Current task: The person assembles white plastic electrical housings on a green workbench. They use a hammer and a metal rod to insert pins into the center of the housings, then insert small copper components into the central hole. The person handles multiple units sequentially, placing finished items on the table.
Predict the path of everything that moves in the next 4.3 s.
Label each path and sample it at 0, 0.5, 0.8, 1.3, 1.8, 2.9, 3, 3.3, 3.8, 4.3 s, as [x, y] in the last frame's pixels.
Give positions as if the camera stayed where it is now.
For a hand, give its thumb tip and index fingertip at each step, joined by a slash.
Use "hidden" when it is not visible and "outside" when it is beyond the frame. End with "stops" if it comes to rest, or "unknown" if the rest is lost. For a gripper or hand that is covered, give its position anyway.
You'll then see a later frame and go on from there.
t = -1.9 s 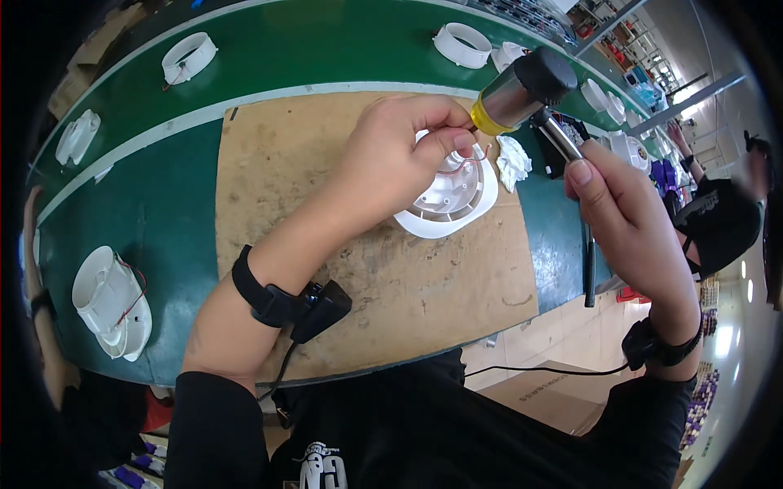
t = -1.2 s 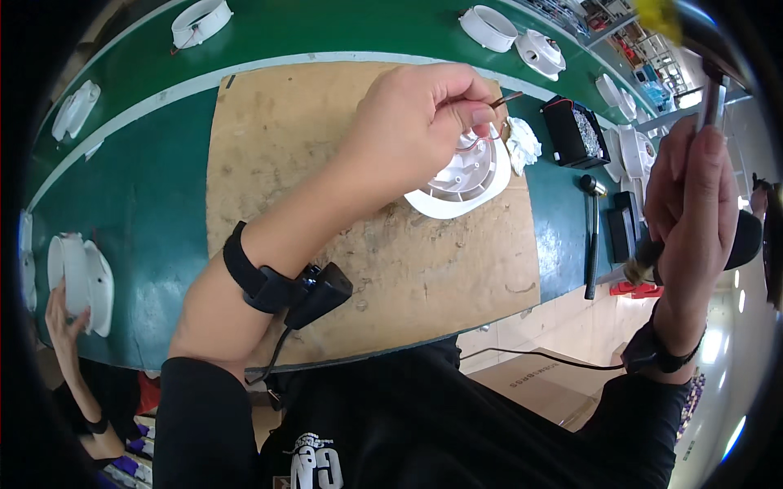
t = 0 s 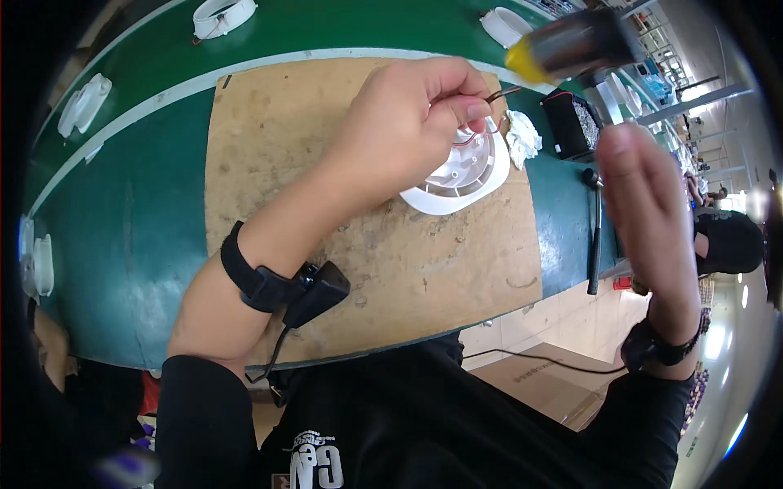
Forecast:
mallet with yellow and black head: [606, 108] [577, 130] [635, 118] [534, 131] [528, 128] stops
L-shaped metal rod: [488, 100] [482, 100] [489, 102] [464, 85] hidden hidden hidden [278, 173] [302, 125] [332, 77]
white plastic fan housing: [455, 164] [455, 164] [455, 164] [455, 164] [449, 125] [433, 143] [431, 142] [437, 136] [563, 125] [591, 154]
yellow tape roll holding metal pins: hidden hidden hidden hidden hidden [364, 143] [364, 144] [377, 160] [418, 161] [428, 154]
left hand: [475, 105]/[476, 109] [471, 105]/[475, 109] [474, 106]/[477, 108] [466, 31]/[477, 24] [370, 106]/[333, 127] [391, 182]/[385, 122] [396, 182]/[388, 127] [407, 205]/[378, 143] [392, 198]/[385, 113] [347, 78]/[344, 92]
right hand: [620, 137]/[606, 177] [635, 141]/[614, 179] [636, 144]/[615, 188] [536, 139]/[543, 150] [485, 149]/[489, 170] [495, 130]/[476, 131] [492, 128]/[472, 129] [499, 124]/[477, 117] [559, 147]/[508, 122] [547, 177]/[516, 163]

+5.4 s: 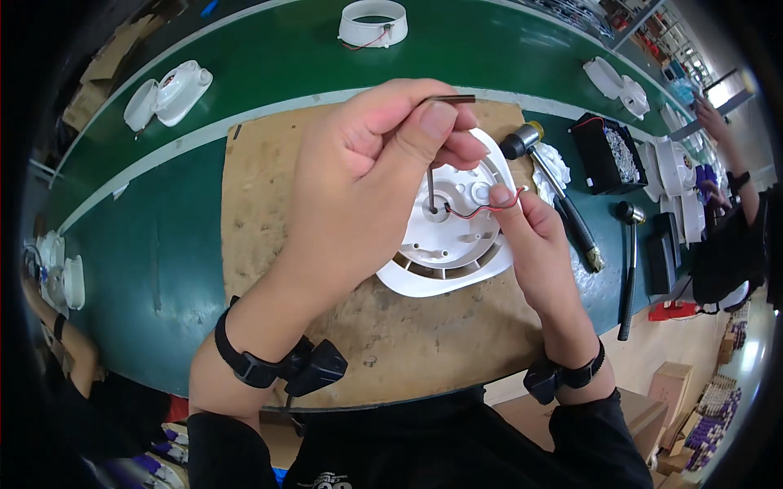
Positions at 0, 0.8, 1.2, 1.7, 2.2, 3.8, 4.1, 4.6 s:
mallet with yellow and black head: [551, 181] [545, 167] [590, 140] [622, 180] [681, 158] [703, 121] [557, 162] [575, 181]
L-shaped metal rod: [431, 171] [482, 195] [485, 171] [487, 168] [498, 171] [506, 144] [302, 118] hidden
left hand: [442, 104]/[465, 97] [452, 191]/[484, 186] [484, 187]/[479, 183] [486, 195]/[477, 190] [487, 188]/[473, 194] [484, 183]/[473, 191] [314, 68]/[324, 78] [358, 168]/[344, 194]
right hand: [496, 187]/[480, 219] [549, 187]/[558, 183] [589, 155]/[580, 159] [585, 208]/[583, 180] [656, 169]/[641, 142] [705, 108]/[683, 122] [553, 164]/[560, 163] [511, 186]/[501, 217]

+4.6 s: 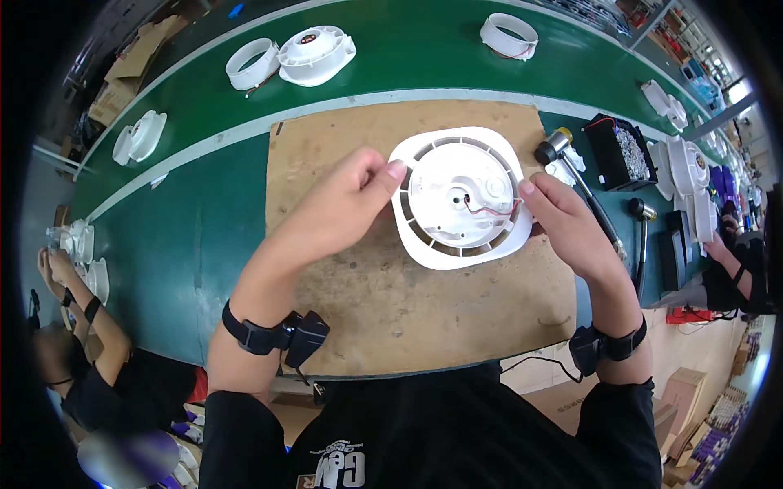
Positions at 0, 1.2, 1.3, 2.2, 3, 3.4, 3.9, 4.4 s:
white plastic fan housing: [461, 198] [569, 134] [538, 142] [445, 190] [445, 185] [457, 121] [511, 53] [554, 43]
white plastic fan housing: [316, 55] [316, 55] [316, 55] [316, 55] [316, 55] [316, 55] [316, 55] [426, 10]
left hand: [394, 163]/[380, 186] [405, 228]/[383, 153] [394, 205]/[383, 163] [376, 266]/[389, 162] [422, 268]/[397, 167] [427, 137]/[423, 111] [389, 72]/[373, 52] [411, 68]/[398, 51]
right hand: [524, 181]/[517, 209] [608, 169]/[575, 159] [607, 170]/[579, 162] [537, 262]/[556, 240] [500, 249]/[527, 197] [469, 183]/[510, 88] [500, 57]/[546, 52] [524, 53]/[532, 42]

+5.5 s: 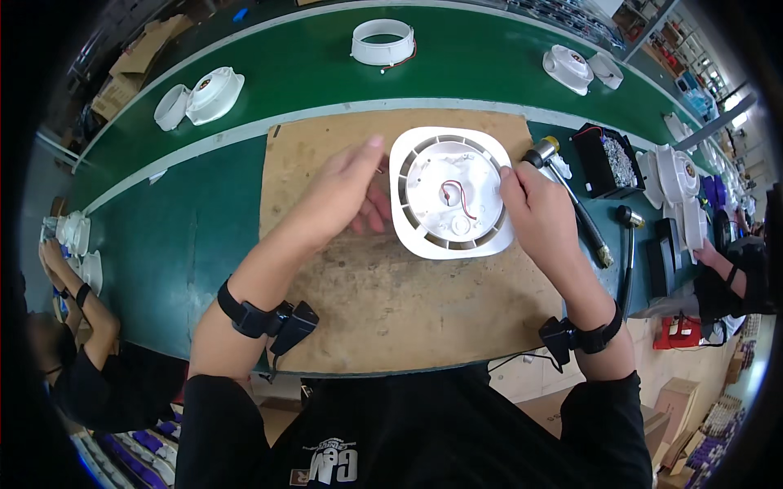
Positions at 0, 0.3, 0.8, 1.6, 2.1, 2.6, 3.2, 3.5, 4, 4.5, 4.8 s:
mallet with yellow and black head: [566, 189] [566, 189] [566, 189] [565, 188] [561, 190] [591, 154] [582, 153] [566, 165] [598, 151] [548, 170] [547, 171]
L-shaped metal rod: hidden hidden hidden [313, 130] [437, 164] [442, 165] [445, 174] [440, 168] [454, 169] [447, 162] [451, 171]
white plastic fan housing: [453, 192] [442, 175] [445, 183] [440, 196] stops
left hand: [385, 155]/[389, 183] [397, 146]/[393, 162] [405, 139]/[395, 158] [341, 93]/[348, 83] [440, 154]/[438, 142] [444, 168]/[444, 165] [447, 182]/[448, 176] [445, 177]/[447, 171] [444, 178]/[453, 180] [444, 178]/[439, 176] [444, 187]/[444, 181]
right hand: [505, 178]/[513, 196] [499, 164]/[506, 182] [505, 155]/[497, 185] [573, 199]/[583, 193] [569, 204]/[577, 199] [593, 179]/[590, 183] [598, 190]/[604, 211] [595, 198]/[587, 225] [608, 188]/[600, 231] [566, 204]/[572, 219] [570, 205]/[572, 220]

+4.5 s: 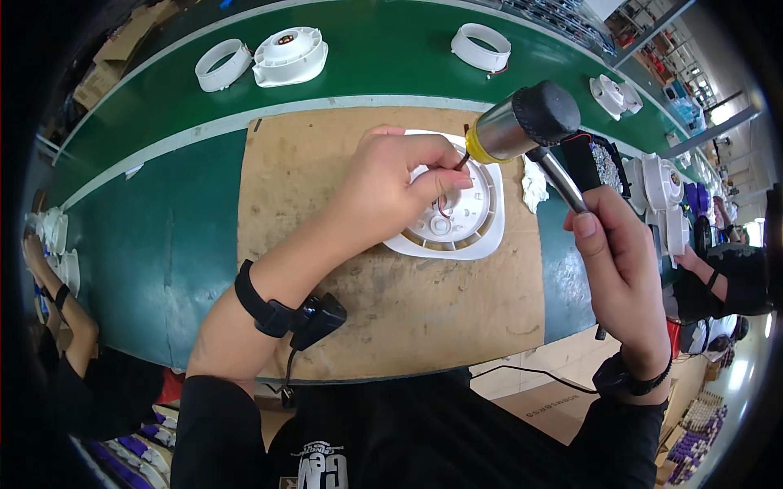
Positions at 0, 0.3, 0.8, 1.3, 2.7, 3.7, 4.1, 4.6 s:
mallet with yellow and black head: [560, 180] [559, 181] [653, 162] [553, 182] hidden hidden hidden hidden
L-shaped metal rod: [461, 164] [464, 173] [451, 178] [351, 112] [314, 172] stops
white plastic fan housing: [445, 197] [445, 197] [445, 197] [445, 197] [542, 139] [551, 62] stops
white fan housing with purple plate: [290, 56] [290, 56] [290, 56] [290, 56] [290, 56] [290, 56] [381, 29] outside
left hand: [458, 180]/[451, 178] [457, 189]/[455, 183] [449, 193]/[444, 196] [339, 131]/[335, 133] [403, 197]/[414, 178] [340, 191]/[348, 187] [341, 193]/[350, 189] [340, 187]/[347, 177]
right hand: [579, 214]/[580, 228] [584, 216]/[582, 229] [627, 215]/[614, 225] [557, 197]/[563, 196] [557, 162]/[506, 156] [464, 73]/[464, 61] [419, 74]/[420, 60] [475, 98]/[480, 83]

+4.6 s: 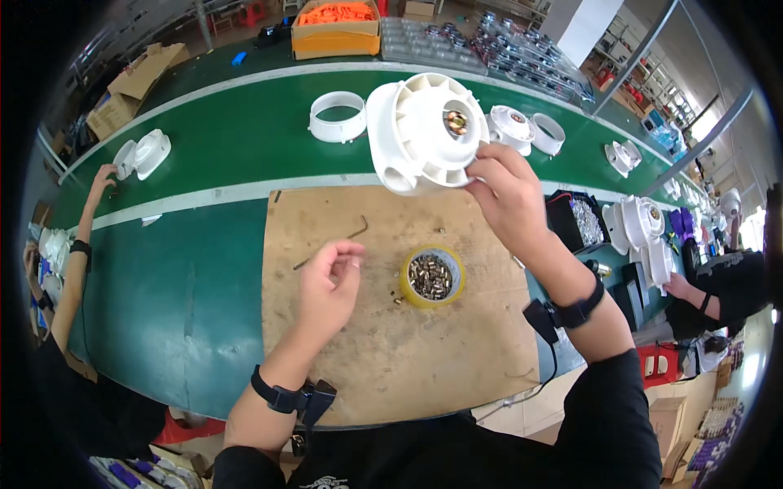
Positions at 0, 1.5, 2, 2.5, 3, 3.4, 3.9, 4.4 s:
mallet with yellow and black head: hidden [530, 243] [532, 247] [645, 213] [590, 238] [664, 226] [562, 257] [638, 227]
L-shaped metal rod: [336, 243] [439, 236] [457, 244] [467, 244] [463, 246] [467, 246] [466, 246] [458, 245]
white fan housing with purple plate: [427, 133] [446, 272] stops
left hand: [354, 260]/[360, 251] [439, 230]/[441, 219] [448, 253]/[449, 248] [456, 253]/[458, 250] [446, 253]/[451, 249] [448, 255]/[452, 253] [448, 255]/[452, 252] [443, 255]/[444, 253]
right hand: [467, 182]/[471, 170] [545, 267]/[534, 263] [534, 261]/[542, 254] [636, 248]/[610, 260] [587, 274]/[585, 285] [640, 277]/[619, 274] [565, 297]/[576, 297] [623, 266]/[606, 280]

